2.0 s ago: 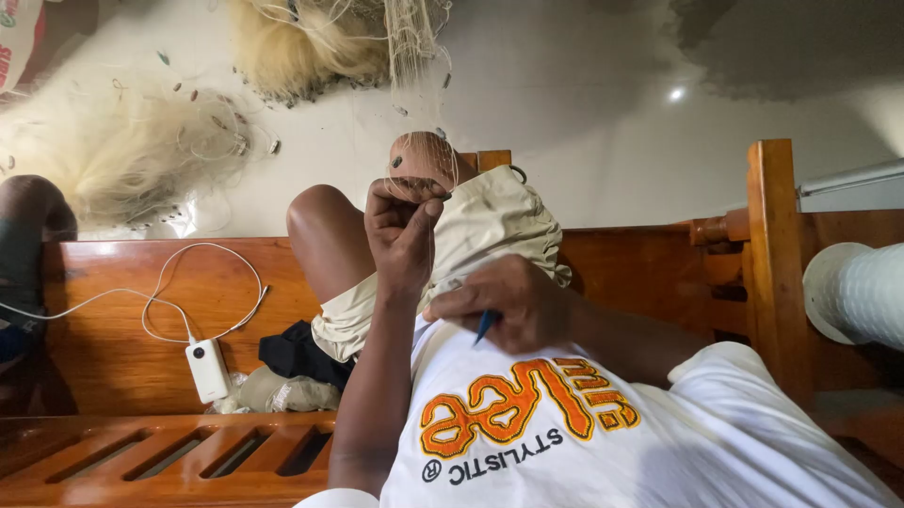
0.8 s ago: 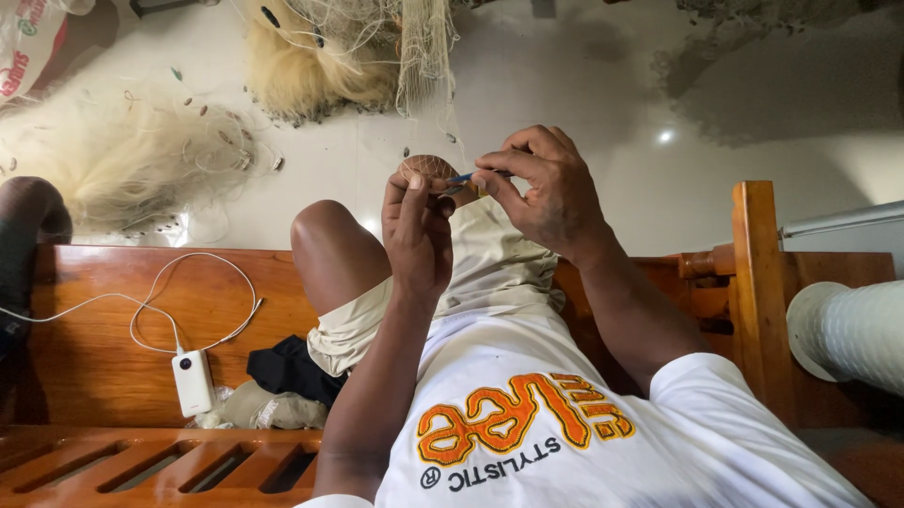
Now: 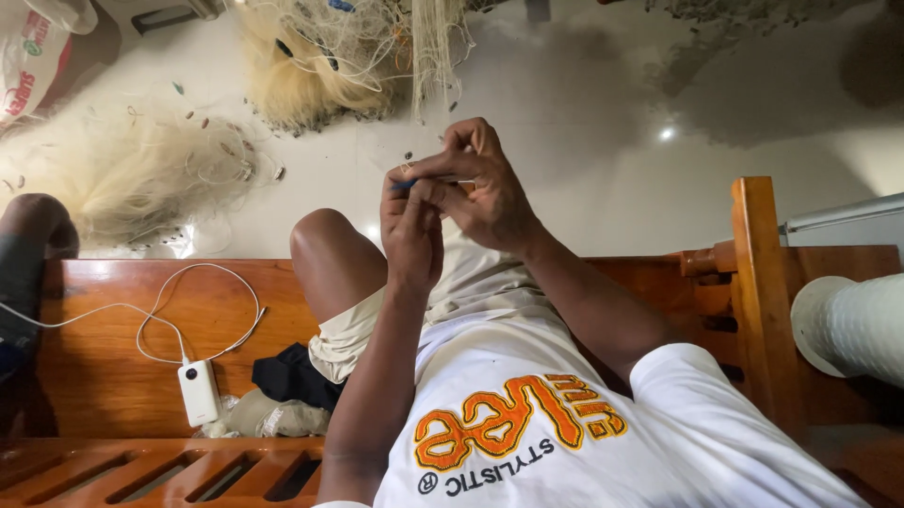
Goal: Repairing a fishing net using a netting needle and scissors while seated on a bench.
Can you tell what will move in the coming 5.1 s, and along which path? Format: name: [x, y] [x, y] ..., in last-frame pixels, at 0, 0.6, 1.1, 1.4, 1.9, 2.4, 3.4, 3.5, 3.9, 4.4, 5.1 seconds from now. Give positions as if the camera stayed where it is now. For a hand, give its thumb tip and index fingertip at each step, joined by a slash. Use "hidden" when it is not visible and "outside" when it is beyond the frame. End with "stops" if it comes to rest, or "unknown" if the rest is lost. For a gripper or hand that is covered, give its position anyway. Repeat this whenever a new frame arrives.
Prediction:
blue netting needle: [421, 182] [440, 148] [444, 135] [487, 140] [504, 299] [486, 211] [463, 185] [464, 179] [452, 432] [745, 233] [453, 165]
white fishing net with sinkers: [435, 78] [395, 104] [404, 99] [401, 102] [421, 111] [417, 104] [445, 86] [446, 84] [449, 78] [406, 93] [404, 95]
left hand: [421, 185]/[420, 181] [383, 188]/[385, 190] [393, 186]/[398, 190] [423, 198]/[399, 194] [440, 205]/[417, 200] [443, 199]/[419, 189] [481, 186]/[463, 161] [486, 176]/[476, 154] [482, 167]/[462, 143] [429, 181]/[414, 180] [425, 185]/[406, 183]
right hand: [418, 185]/[411, 168] [446, 180]/[442, 151] [415, 152]/[408, 168] [452, 160]/[433, 164] [464, 304]/[447, 308] [484, 247]/[451, 185] [456, 198]/[449, 175] [462, 189]/[454, 171] [440, 423]/[421, 423] [662, 232]/[640, 223] [452, 168]/[449, 162]

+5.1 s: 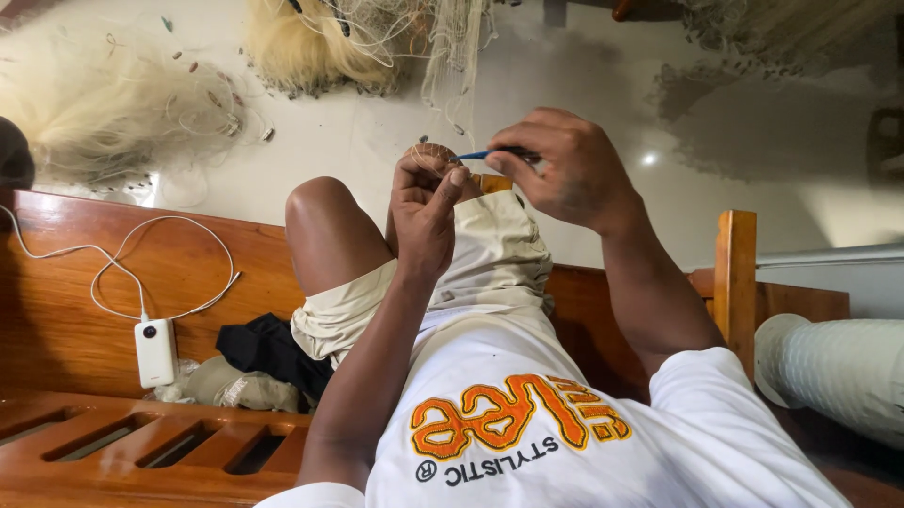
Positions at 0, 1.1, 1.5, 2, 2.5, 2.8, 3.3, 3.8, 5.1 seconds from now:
blue netting needle: [494, 152] [479, 156] [475, 156] [600, 174] [500, 214] [480, 179] [486, 182] [482, 185] [484, 243]
white fishing net with sinkers: [452, 71] [450, 71] [473, 68] [480, 67] [449, 64] [463, 73] [457, 74] [465, 77] [451, 77]
left hand: [457, 169]/[437, 164] [435, 175]/[440, 172] [481, 162]/[483, 154] [496, 172]/[487, 154] [452, 194]/[437, 169] [452, 205]/[438, 178] [448, 199]/[439, 176] [437, 194]/[439, 175] [438, 180]/[436, 177]
right hand: [493, 156]/[491, 148] [470, 150]/[478, 152] [474, 161]/[465, 142] [578, 183]/[586, 170] [504, 223]/[484, 211] [490, 181]/[489, 171] [483, 178]/[485, 178] [479, 180]/[485, 180] [491, 249]/[474, 230]

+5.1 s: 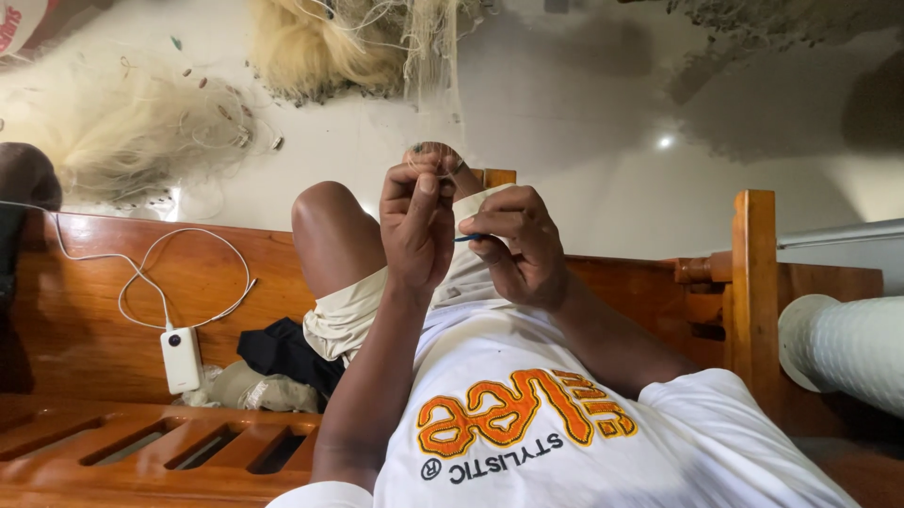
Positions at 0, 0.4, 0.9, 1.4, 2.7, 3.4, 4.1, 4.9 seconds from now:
blue netting needle: [475, 237] [470, 229] [499, 177] [448, 277] [459, 306] [489, 292] [446, 201] [450, 186]
white fishing net with sinkers: [434, 73] [431, 82] [432, 104] [427, 116] [442, 121] [433, 94] [408, 86] [426, 76]
left hand: [428, 177]/[426, 174] [429, 187]/[420, 181] [415, 195]/[411, 191] [420, 207]/[414, 207] [431, 236]/[424, 232] [430, 214]/[412, 218] [392, 195]/[392, 204] [401, 189]/[405, 194]
right hand: [481, 243]/[464, 225] [476, 236]/[462, 215] [511, 191]/[499, 177] [449, 284]/[429, 269] [460, 303]/[447, 300] [469, 292]/[450, 288] [467, 200]/[453, 193] [454, 181]/[445, 178]

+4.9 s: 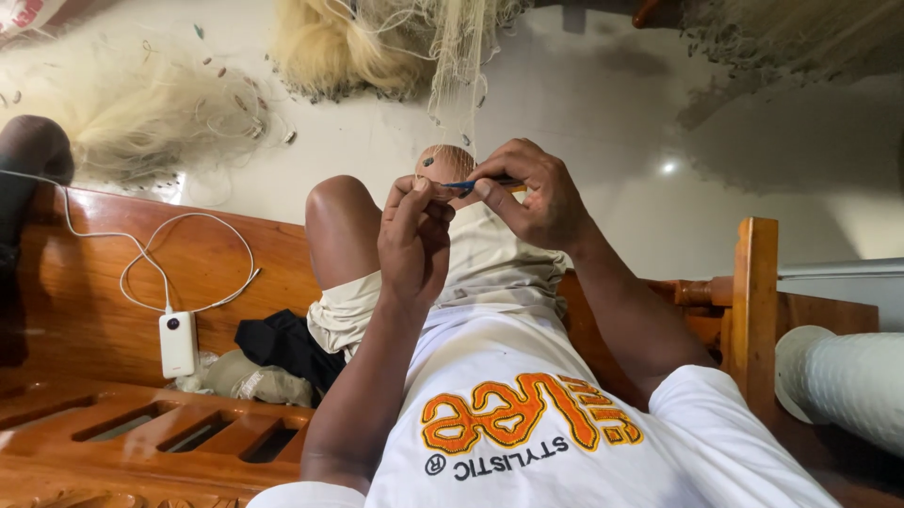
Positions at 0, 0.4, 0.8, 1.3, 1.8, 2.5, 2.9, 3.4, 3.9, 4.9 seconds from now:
blue netting needle: [473, 185] [474, 168] [495, 150] [623, 44] [534, 168] [523, 289] [503, 307] [519, 272] [524, 270] [530, 258]
white fishing net with sinkers: [458, 78] [468, 53] [477, 53] [453, 75] [467, 81] [465, 113] [476, 119] [460, 84] [460, 81] [459, 67]
left hand: [423, 185]/[426, 191] [433, 161]/[434, 165] [443, 156]/[443, 157] [424, 168]/[425, 174] [452, 168]/[435, 171] [459, 196]/[443, 202] [472, 206]/[454, 213] [450, 181]/[450, 176] [438, 190]/[443, 188] [442, 156]/[443, 156]
right hand: [477, 181]/[468, 177] [471, 177]/[471, 140] [482, 159]/[475, 145] [618, 63]/[615, 46] [519, 188]/[525, 168] [499, 295]/[492, 291] [468, 307]/[459, 306] [493, 272]/[485, 272] [498, 268]/[489, 267] [501, 258]/[492, 248]

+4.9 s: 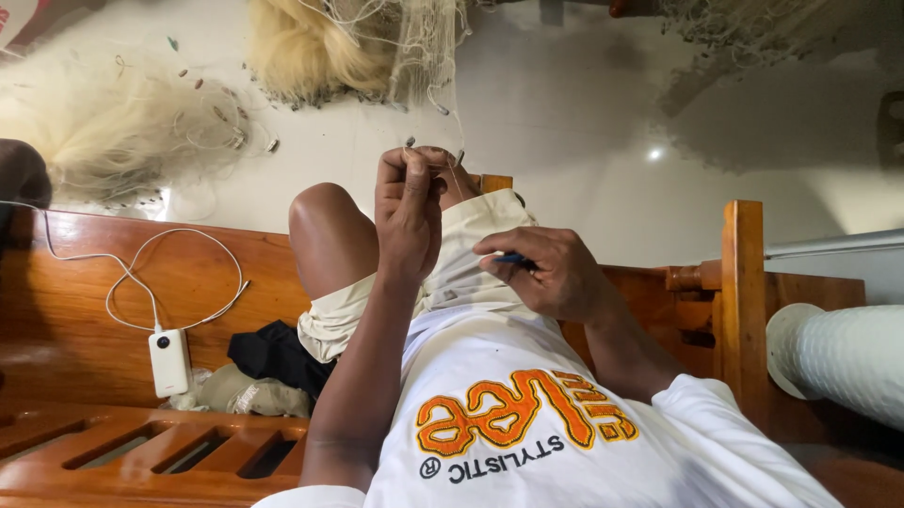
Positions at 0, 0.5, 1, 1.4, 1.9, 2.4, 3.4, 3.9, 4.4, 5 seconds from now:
blue netting needle: [513, 258] [484, 270] [477, 177] [463, 179] [444, 159] [498, 61] [513, 174] [493, 262] [471, 223] [446, 177]
white fishing net with sinkers: [429, 71] [432, 82] [429, 89] [431, 84] [432, 67] [423, 70] [407, 87] [428, 96] [419, 92] [430, 85]
left hand: [418, 161]/[420, 161] [435, 186]/[415, 182] [416, 185]/[407, 188] [421, 180]/[410, 187] [426, 160]/[417, 161] [414, 150]/[412, 155] [404, 167]/[393, 168] [424, 180]/[410, 183] [413, 185]/[402, 192] [410, 183]/[404, 191]
right hand: [484, 260]/[474, 250] [460, 276]/[447, 253] [493, 177]/[470, 161] [468, 173]/[466, 164] [449, 158]/[447, 137] [493, 80]/[494, 62] [474, 184]/[478, 197] [456, 265]/[448, 266] [465, 206]/[468, 202] [445, 173]/[447, 160]

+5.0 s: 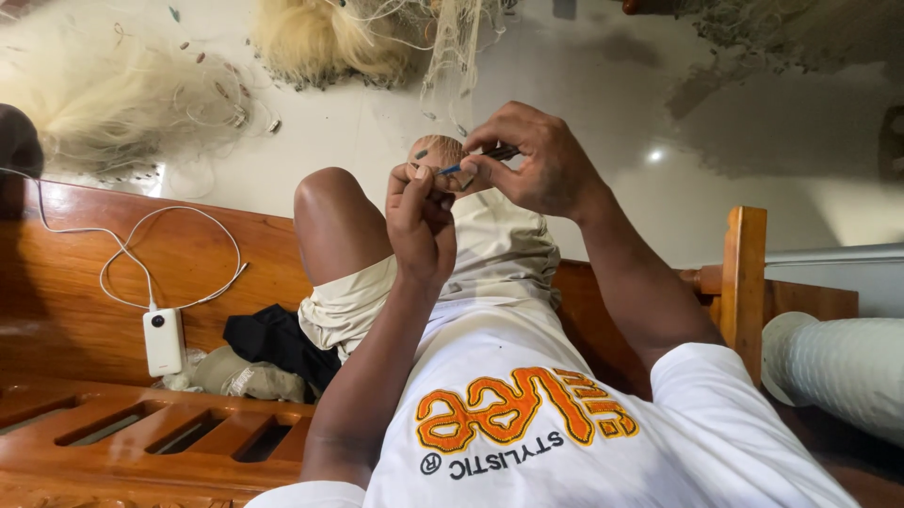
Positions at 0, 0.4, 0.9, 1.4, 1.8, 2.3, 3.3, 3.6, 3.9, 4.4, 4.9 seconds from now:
blue netting needle: [463, 167] [455, 172] [589, 131] [521, 229] [509, 259] [502, 269] [592, 259] [538, 338] [480, 193] [419, 202] [404, 223]
white fishing net with sinkers: [452, 71] [465, 66] [475, 83] [467, 95] [464, 102] [461, 100] [443, 83] [437, 57] [459, 32] [444, 42] [417, 30]
left hand: [425, 170]/[418, 178] [450, 160]/[443, 161] [456, 155]/[467, 150] [456, 154]/[474, 144] [466, 152]/[472, 160] [460, 158]/[465, 169] [448, 179]/[428, 164] [448, 166]/[413, 154] [458, 232]/[432, 152] [419, 179]/[431, 171] [383, 178]/[395, 172]
right hand: [464, 162]/[466, 148] [449, 184]/[445, 155] [593, 152]/[574, 140] [503, 233]/[502, 228] [493, 257]/[486, 252] [476, 260]/[465, 257] [576, 270]/[570, 251] [544, 347]/[511, 332] [488, 202]/[476, 180] [455, 213]/[470, 176] [500, 202]/[496, 188]

